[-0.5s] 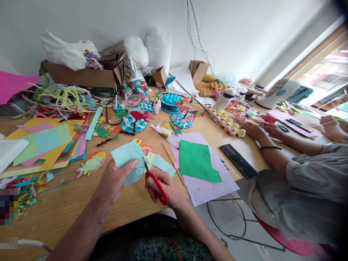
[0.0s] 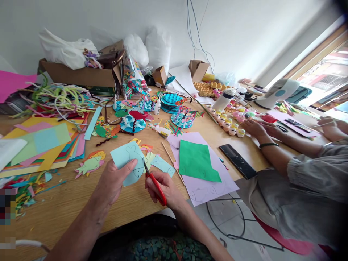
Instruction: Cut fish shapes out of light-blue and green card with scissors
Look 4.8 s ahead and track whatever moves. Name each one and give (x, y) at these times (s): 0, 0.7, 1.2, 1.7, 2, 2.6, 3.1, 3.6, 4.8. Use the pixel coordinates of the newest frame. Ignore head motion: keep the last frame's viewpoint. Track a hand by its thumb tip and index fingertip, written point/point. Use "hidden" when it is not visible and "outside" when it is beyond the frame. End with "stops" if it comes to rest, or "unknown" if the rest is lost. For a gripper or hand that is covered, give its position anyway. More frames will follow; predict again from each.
light-blue card with fish outline: (128, 162) (129, 162) (130, 162) (130, 162) (131, 163) (131, 165) (131, 166) (132, 167) (131, 170)
left hand: (141, 158)/(139, 155) (140, 158)/(139, 156) (141, 158)/(139, 156) (141, 159)/(140, 155) (142, 161)/(140, 158) (142, 162)/(140, 162) (142, 163)/(141, 165) (141, 165)/(140, 164) (140, 167)/(138, 171)
right hand: (144, 178)/(148, 190) (141, 182)/(150, 190) (144, 181)/(149, 190) (143, 182)/(151, 190) (144, 182)/(150, 190) (145, 183)/(153, 190) (144, 182)/(152, 191) (145, 183)/(153, 192) (145, 185)/(154, 194)

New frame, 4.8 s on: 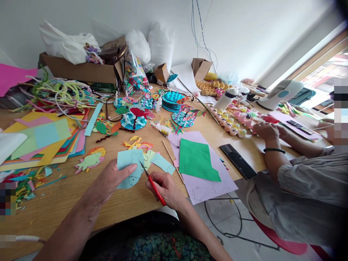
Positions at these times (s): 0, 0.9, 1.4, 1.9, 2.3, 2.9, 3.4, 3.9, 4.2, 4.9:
light-blue card with fish outline: (131, 167) (132, 168) (131, 169) (132, 170) (132, 170) (131, 170) (130, 172) (137, 172) (138, 172) (136, 174)
left hand: (140, 164)/(138, 168) (142, 165)/(142, 166) (140, 163)/(138, 166) (141, 163)/(141, 164) (141, 163)/(139, 164) (141, 163)/(140, 164) (139, 162)/(138, 164) (144, 161)/(141, 160) (145, 161)/(142, 160) (144, 162)/(142, 163)
right hand: (145, 182)/(154, 191) (145, 182)/(154, 190) (145, 182)/(156, 190) (144, 183)/(152, 191) (144, 184)/(154, 191) (143, 183)/(153, 190) (143, 183)/(153, 190) (139, 180)/(146, 190) (140, 181)/(147, 190) (141, 180)/(151, 189)

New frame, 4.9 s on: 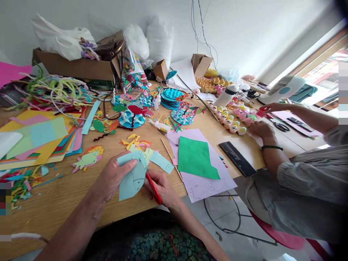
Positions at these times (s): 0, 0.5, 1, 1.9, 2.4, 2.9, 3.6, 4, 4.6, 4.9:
red-handled scissors: (151, 183) (152, 184) (152, 184) (153, 187) stops
light-blue card with fish outline: (133, 173) (136, 173) (135, 173) (140, 173) (143, 172) stops
left hand: (141, 161)/(139, 161) (144, 160)/(141, 160) (144, 160)/(141, 159) (145, 159)/(142, 160) (147, 159)/(144, 159) (146, 159)/(141, 160) (148, 160)/(145, 161) stops
right hand: (138, 179)/(149, 188) (141, 178)/(150, 188) (142, 178)/(149, 187) (140, 176)/(142, 187) (141, 176)/(138, 188) (142, 176)/(135, 186) (142, 177)/(138, 187) stops

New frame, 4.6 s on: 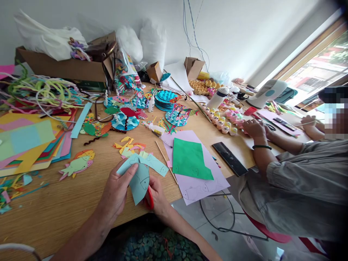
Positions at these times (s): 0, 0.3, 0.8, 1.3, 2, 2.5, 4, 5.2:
light-blue card with fish outline: (138, 178) (137, 178) (137, 179) (136, 179) (134, 181) (131, 182) (120, 186) (114, 189)
left hand: (142, 163)/(139, 164) (140, 163)/(138, 164) (141, 165)/(138, 166) (140, 166)/(138, 165) (139, 164)/(137, 164) (138, 165)/(135, 164) (135, 172)/(132, 171) (132, 176)/(133, 172)
right hand: (135, 180)/(132, 195) (135, 181)/(130, 195) (134, 180)/(128, 192) (135, 180)/(127, 190) (135, 181)/(130, 192) (138, 180)/(143, 195) (136, 189)/(148, 195) (143, 188)/(155, 194)

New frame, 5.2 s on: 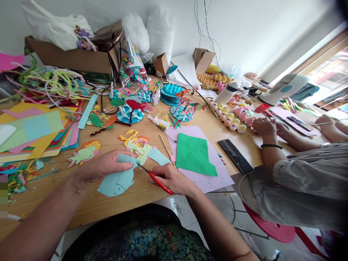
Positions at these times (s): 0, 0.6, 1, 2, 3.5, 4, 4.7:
red-handled scissors: (154, 178) (163, 178) (140, 152) (144, 151) (145, 169) stops
light-blue card with fish outline: (119, 178) (117, 173) (118, 175) (106, 140) (119, 141) stops
left hand: (136, 167)/(137, 163) (132, 168)/(134, 165) (138, 167)/(140, 163) (119, 147)/(119, 150) (137, 144)/(136, 144) stops
right hand: (146, 179)/(158, 185) (155, 182)/(166, 184) (133, 165)/(139, 159) (135, 150)/(137, 160) (136, 165)/(141, 177) stops

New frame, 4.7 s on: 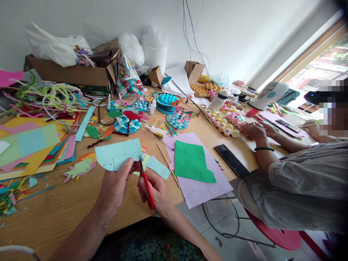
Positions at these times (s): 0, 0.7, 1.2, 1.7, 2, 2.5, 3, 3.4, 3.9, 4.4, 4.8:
red-handled scissors: (145, 181) (145, 182) (145, 182) (146, 181) (146, 182) (147, 184) (147, 186) (148, 186) (146, 186) (148, 185) (157, 182)
light-blue card with fish outline: (119, 154) (119, 154) (118, 155) (119, 156) (119, 157) (120, 156) (121, 156) (122, 155) (123, 154) (122, 155) (125, 163)
left hand: (137, 157)/(135, 156) (134, 159)/(133, 159) (136, 159)/(134, 158) (138, 159)/(136, 158) (138, 159)/(137, 159) (138, 161)/(136, 160) (137, 163)/(136, 162) (136, 163)/(136, 163) (135, 163)/(134, 164) (125, 157)/(126, 156) (122, 159)/(123, 151)
right hand: (136, 178)/(142, 190) (136, 178)/(144, 191) (138, 180)/(142, 191) (137, 179)/(144, 191) (137, 179)/(145, 191) (138, 182)/(145, 193) (138, 183)/(148, 194) (138, 183)/(149, 195) (138, 186)/(149, 195) (142, 184)/(153, 193) (149, 183)/(159, 191)

